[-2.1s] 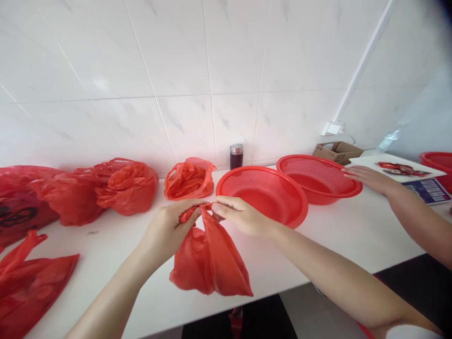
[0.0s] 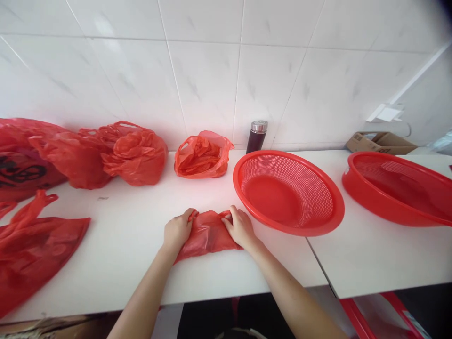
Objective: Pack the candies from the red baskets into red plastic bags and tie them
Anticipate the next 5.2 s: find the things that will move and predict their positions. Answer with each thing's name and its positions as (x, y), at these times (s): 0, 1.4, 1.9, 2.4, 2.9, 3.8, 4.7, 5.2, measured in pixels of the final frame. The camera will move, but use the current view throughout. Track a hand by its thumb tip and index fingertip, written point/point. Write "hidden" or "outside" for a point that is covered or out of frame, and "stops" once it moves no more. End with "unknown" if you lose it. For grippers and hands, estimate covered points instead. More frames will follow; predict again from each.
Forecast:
red plastic bag of candies: (208, 234) (196, 255) (206, 260) (212, 332) (226, 298) (209, 283) (205, 259) (118, 263)
left hand: (192, 215)/(195, 215) (149, 243)/(153, 247) (126, 273)/(144, 265) (183, 260)/(186, 266) (226, 259)/(217, 260) (201, 246)/(206, 243) (195, 240)/(195, 232) unknown
right hand: (226, 219)/(227, 218) (222, 236)/(232, 228) (243, 208)/(242, 220) (193, 286)/(217, 265) (210, 237)/(231, 233) (217, 214)/(230, 211) (218, 226)/(222, 226) (224, 235)/(221, 229)

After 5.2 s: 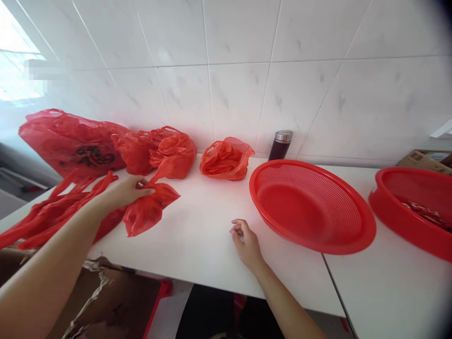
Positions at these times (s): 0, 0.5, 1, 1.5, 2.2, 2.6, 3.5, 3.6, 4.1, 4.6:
red plastic bag of candies: (150, 231) (105, 221) (104, 218) (105, 224) (140, 210) (130, 212) (111, 216) (110, 219) (176, 237) (189, 238)
right hand: (235, 232)/(232, 226) (233, 232)/(231, 229) (232, 232)/(230, 231) (232, 232)/(230, 233) (232, 233)/(230, 234) (231, 233)/(229, 234) (231, 233)/(229, 233) (231, 233)/(230, 234) (179, 223)/(182, 218) (198, 216)/(194, 221)

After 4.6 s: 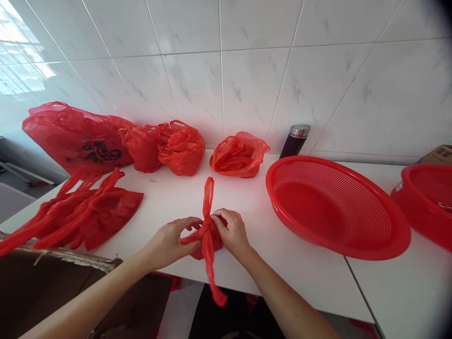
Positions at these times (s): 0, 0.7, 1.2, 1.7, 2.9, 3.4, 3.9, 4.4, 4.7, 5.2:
red plastic bag of candies: (206, 239) (209, 237) (208, 242) (203, 245) (220, 252) (221, 253) (222, 236) (218, 251) (222, 248) (216, 254)
left hand: (197, 240)/(203, 225) (192, 238)/(195, 236) (193, 238)/(205, 235) (196, 232)/(192, 229) (210, 238)/(207, 255) (210, 240)/(201, 258) (224, 234)/(223, 234) (225, 230)/(223, 237) (223, 229)/(223, 230) (227, 224)/(229, 232)
right hand: (214, 216)/(211, 221) (223, 213)/(220, 213) (222, 225)/(214, 225) (222, 230)/(215, 230) (232, 203)/(232, 201) (220, 239)/(232, 199) (222, 228)/(219, 202) (226, 239)/(221, 203) (230, 236)/(220, 202) (226, 238)/(223, 201)

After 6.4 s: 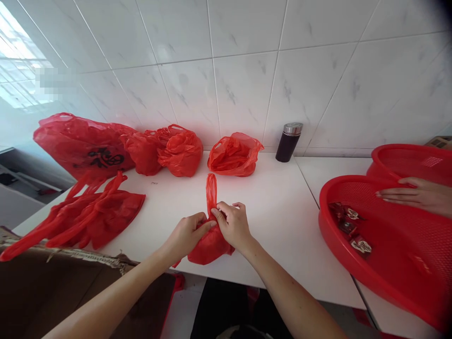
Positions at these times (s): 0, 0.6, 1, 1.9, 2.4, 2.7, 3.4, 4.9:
red plastic bag of candies: (210, 244) (206, 228) (144, 215) (133, 213) (133, 205) (113, 226) (157, 230) (238, 207)
left hand: (215, 221)/(203, 231) (199, 212)/(191, 227) (133, 206)/(133, 202) (129, 204)/(136, 197) (121, 198)/(130, 190) (128, 199)/(128, 202) (160, 215)/(164, 215) (203, 170)/(211, 173)
right hand: (214, 208)/(215, 218) (220, 198)/(218, 198) (232, 210)/(229, 209) (232, 214)/(229, 215) (233, 214)/(229, 215) (232, 215)/(228, 215) (178, 219)/(180, 211) (270, 173)/(268, 172)

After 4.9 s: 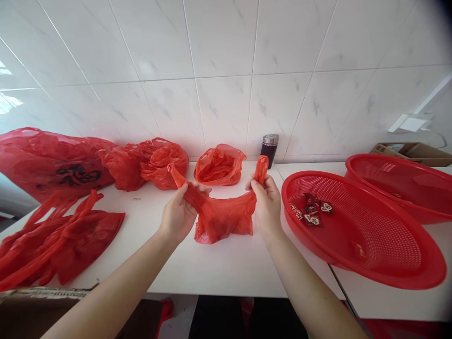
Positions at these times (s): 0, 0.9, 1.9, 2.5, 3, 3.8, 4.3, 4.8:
red plastic bag of candies: (225, 218) (217, 234) (224, 227) (214, 236) (215, 242) (140, 235) (115, 230) (115, 230)
left hand: (189, 184)/(197, 187) (220, 203)/(208, 202) (208, 198)/(220, 193) (196, 227)/(202, 241) (177, 246)/(185, 242) (141, 216)/(137, 220) (181, 187)/(183, 186) unknown
right hand: (251, 183)/(250, 182) (197, 180)/(194, 181) (218, 195)/(212, 192) (246, 191)/(253, 201) (239, 194)/(242, 198) (245, 209)/(245, 209) (243, 209)/(243, 210) (241, 207)/(239, 207)

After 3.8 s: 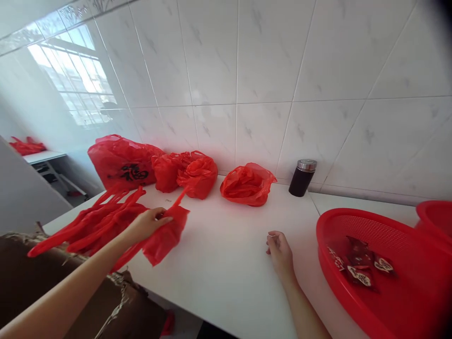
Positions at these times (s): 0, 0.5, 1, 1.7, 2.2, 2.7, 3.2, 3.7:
red plastic bag of candies: (165, 234) (147, 224) stops
empty red plastic bag: hidden hidden hidden (241, 181) (239, 246) (277, 263) (250, 293) outside
left hand: (172, 217)/(168, 221) (210, 198)/(211, 197) unknown
right hand: (270, 236)/(269, 237) (268, 237)/(267, 237) (266, 233)/(262, 232) (257, 203)/(255, 196) (282, 240)/(279, 240) (304, 253)/(302, 258) (280, 302)/(271, 295) (260, 323)/(257, 323)

